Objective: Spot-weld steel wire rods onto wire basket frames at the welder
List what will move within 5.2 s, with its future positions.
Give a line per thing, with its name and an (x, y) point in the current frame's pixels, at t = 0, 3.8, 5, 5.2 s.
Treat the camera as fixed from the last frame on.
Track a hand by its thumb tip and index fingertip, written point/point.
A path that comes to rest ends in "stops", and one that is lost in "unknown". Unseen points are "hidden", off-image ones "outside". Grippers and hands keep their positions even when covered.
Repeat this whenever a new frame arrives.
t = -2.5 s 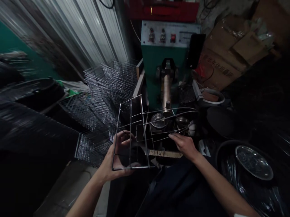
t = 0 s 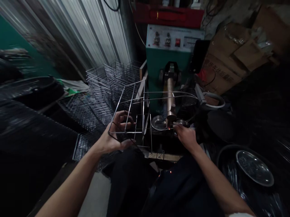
rectangular wire basket frame: hidden (97, 148) (162, 153) (162, 151)
left hand: (134, 141)/(130, 114) (104, 141)/(102, 135) (166, 179)/(158, 149) (165, 178)/(158, 146)

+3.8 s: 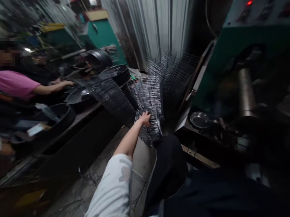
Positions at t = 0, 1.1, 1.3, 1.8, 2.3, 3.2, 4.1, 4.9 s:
rectangular wire basket frame: (148, 124) (215, 152) (215, 150) (214, 148) (214, 142) (213, 134) (212, 132) (213, 128)
U-shaped steel wire rod: hidden hidden hidden outside (257, 156) (234, 136) (234, 133) (235, 132)
left hand: (154, 120)/(152, 115) (217, 179)/(209, 146) (215, 176)/(209, 143) (206, 170)/(207, 141) (206, 165)/(206, 134) (203, 153)/(206, 128) (201, 147)/(204, 123) (204, 143)/(207, 120)

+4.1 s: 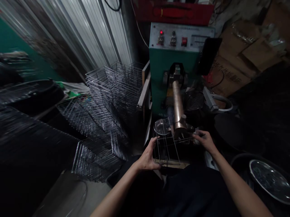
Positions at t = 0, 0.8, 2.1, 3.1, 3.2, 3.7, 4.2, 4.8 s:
rectangular wire basket frame: (167, 143) (167, 140) hidden (167, 158) (168, 157) (169, 152) (168, 151) (167, 160)
U-shaped steel wire rod: (184, 137) (184, 137) hidden (187, 145) (187, 145) (186, 140) (186, 139) (189, 146)
U-shaped steel wire rod: hidden hidden outside (188, 153) (188, 152) (187, 147) (188, 145) (189, 152)
left hand: (160, 165)/(158, 137) (162, 159)/(160, 134) unknown
right hand: (192, 135)/(198, 139) (193, 132)/(198, 136) outside (203, 142)/(207, 148) (203, 142)/(207, 148) (202, 138)/(207, 144) (200, 135)/(203, 140) (204, 146)/(206, 149)

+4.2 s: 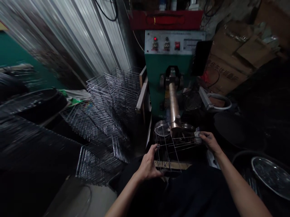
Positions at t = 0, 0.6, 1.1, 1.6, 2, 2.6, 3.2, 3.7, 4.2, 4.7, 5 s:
rectangular wire basket frame: (168, 151) (166, 159) (153, 170) (166, 161) (167, 158) (168, 152) (168, 148) (167, 149) (166, 142) (166, 140) (169, 146)
U-shaped steel wire rod: (185, 138) (186, 145) hidden hidden hidden hidden hidden hidden hidden hidden hidden
U-shaped steel wire rod: (187, 144) (188, 152) hidden hidden hidden hidden hidden hidden hidden hidden hidden
left hand: (163, 171)/(158, 144) (163, 188)/(157, 153) (150, 213)/(146, 159) (164, 188)/(156, 162) (167, 181)/(160, 154) (166, 173)/(160, 148) (166, 170)/(161, 145) (166, 171)/(159, 146) (165, 163)/(159, 140) (165, 159)/(159, 139) (166, 167)/(160, 143)
right hand: (198, 134)/(202, 139) (202, 144)/(205, 148) (197, 176)/(189, 171) (191, 148)/(193, 149) (189, 141)/(194, 145) (187, 136)/(194, 139) (194, 136)/(196, 136) (187, 137)/(192, 141) (185, 133)/(190, 136) (185, 131)/(190, 135) (199, 134)/(198, 130)

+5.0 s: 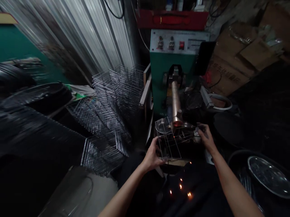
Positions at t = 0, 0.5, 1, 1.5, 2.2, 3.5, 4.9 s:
rectangular wire basket frame: (169, 140) (170, 186) outside outside outside outside hidden
left hand: (166, 159)/(160, 138) (162, 200)/(154, 168) (136, 196)/(140, 180) (162, 145)/(166, 141) (164, 135)/(162, 138) (163, 135)/(163, 139) unknown
right hand: (198, 131)/(198, 128) (210, 154)/(210, 144) (191, 147)/(185, 143) (187, 149)/(182, 143) (182, 140)/(181, 142) (183, 138)/(182, 141) (252, 159)/(251, 161)

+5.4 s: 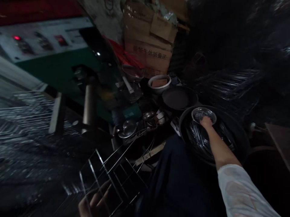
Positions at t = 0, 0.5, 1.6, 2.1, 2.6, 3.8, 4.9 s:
rectangular wire basket frame: hidden (101, 181) outside outside outside outside (87, 186)

